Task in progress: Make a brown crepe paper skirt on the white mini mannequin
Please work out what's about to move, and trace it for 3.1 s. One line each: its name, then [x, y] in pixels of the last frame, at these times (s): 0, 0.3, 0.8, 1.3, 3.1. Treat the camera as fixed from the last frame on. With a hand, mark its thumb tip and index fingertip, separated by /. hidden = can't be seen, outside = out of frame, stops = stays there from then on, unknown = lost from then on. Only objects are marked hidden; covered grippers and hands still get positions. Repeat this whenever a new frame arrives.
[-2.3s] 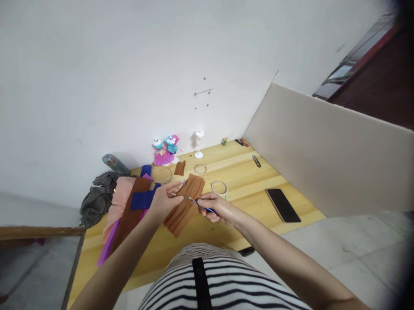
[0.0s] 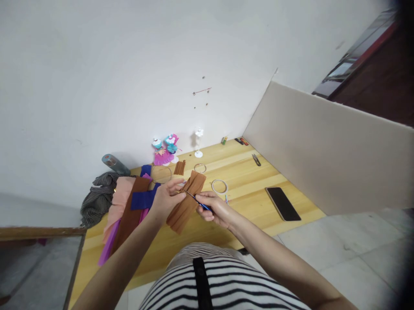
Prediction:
large brown crepe paper piece: [186, 201] [187, 201] [186, 201] [186, 204] [196, 215]
left hand: [187, 194]/[185, 181] [188, 195]/[185, 181] [187, 196]/[186, 182] [188, 199]/[187, 183] [166, 220]/[168, 220]
right hand: [195, 197]/[200, 203] [195, 197]/[202, 204] [194, 198]/[203, 206] [196, 200]/[203, 207] [195, 212]/[195, 214]

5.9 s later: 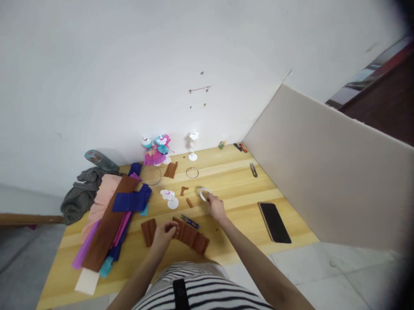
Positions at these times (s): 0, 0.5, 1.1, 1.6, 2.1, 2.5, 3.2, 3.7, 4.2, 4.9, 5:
white tape roll: [205, 195] [205, 216] [196, 228] [184, 242] [177, 229] [172, 231] [189, 201] [182, 200] [183, 199] stops
left hand: [179, 228]/[178, 227] [195, 202]/[206, 194] [184, 217]/[185, 226] [170, 239]/[171, 245] [163, 228]/[163, 234] [167, 228]/[167, 235] [167, 231]/[166, 241] [161, 206]/[161, 212] [161, 205]/[164, 203] [167, 200]/[165, 202] [167, 200]/[165, 202]
right hand: [206, 201]/[205, 201] [220, 222]/[218, 223] [208, 234]/[208, 234] [186, 250]/[186, 250] [174, 242]/[171, 220] [166, 232]/[164, 232] [182, 210]/[180, 204] [175, 205]/[177, 203] [174, 202]/[179, 203] [171, 199]/[178, 201] [171, 197]/[178, 200]

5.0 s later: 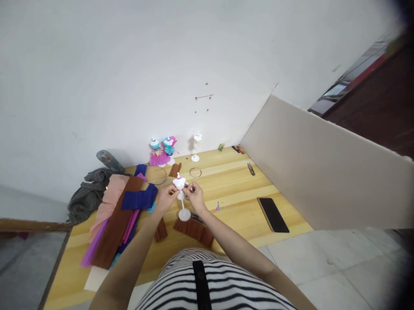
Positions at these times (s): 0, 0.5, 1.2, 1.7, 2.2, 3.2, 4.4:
white tape roll: [191, 189] [196, 184] [196, 187] [197, 190] [200, 192] [198, 197] hidden
white mini mannequin with pink waist: [181, 194] [186, 197] [187, 201] [188, 205] [190, 207] [187, 214] [187, 207]
left hand: [180, 191]/[177, 194] [182, 188]/[179, 191] [180, 187]/[179, 193] [182, 194]/[183, 197] [184, 191]/[184, 196] [187, 193]/[186, 194] [191, 205]/[187, 192]
right hand: [184, 188]/[190, 191] [189, 183]/[195, 187] [190, 186]/[196, 192] [192, 190]/[198, 197] [196, 192]/[202, 200] [193, 198]/[200, 205] [192, 199]/[199, 207]

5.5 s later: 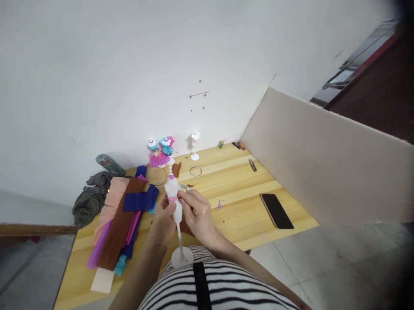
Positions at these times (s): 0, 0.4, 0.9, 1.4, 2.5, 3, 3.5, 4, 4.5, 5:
blue thread snips: hidden hidden hidden hidden hidden [199, 217] [199, 217] [198, 203] [202, 193] [204, 193]
white tape roll: [186, 189] [188, 189] [190, 187] [188, 183] [193, 177] [189, 181] [178, 177] [187, 179] [193, 175] [192, 172]
white mini mannequin with pink waist: [176, 211] [178, 209] [179, 209] [181, 200] [182, 203] [181, 199] [171, 195] [178, 199] [185, 195] [186, 193]
left hand: [177, 198]/[177, 192] [172, 195]/[180, 192] [173, 195]/[178, 196] [180, 195]/[182, 186] [176, 191]/[177, 183] [175, 186]/[178, 181] [161, 183]/[165, 176] [169, 184]/[172, 176] [178, 181]/[178, 169] [182, 185]/[180, 172]
right hand: [183, 199]/[174, 191] [187, 195]/[180, 185] [188, 195]/[181, 192] [193, 193]/[191, 189] [192, 183]/[203, 180] [191, 180]/[196, 176] [201, 209]/[204, 211] [195, 201]/[197, 199] [201, 201]/[203, 206] [199, 186]/[196, 209]

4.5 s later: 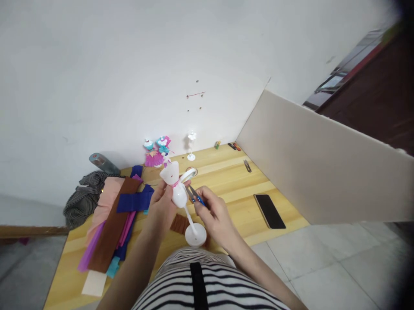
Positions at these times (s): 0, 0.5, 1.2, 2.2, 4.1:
blue thread snips: [195, 195] [197, 196] [211, 195] [215, 190] [216, 202]
white tape roll: [188, 176] [187, 173] [193, 174] [201, 176] [202, 201]
white mini mannequin with pink waist: [180, 196] [181, 194] [186, 194] [191, 195] [167, 204]
left hand: [173, 182]/[173, 170] [176, 186]/[175, 173] [181, 186]/[180, 173] [187, 187]/[187, 175] [165, 195]/[167, 191]
right hand: [195, 202]/[198, 208] [194, 188]/[190, 210] [196, 186]/[196, 207] [198, 187]/[201, 209] [208, 200]/[211, 205]

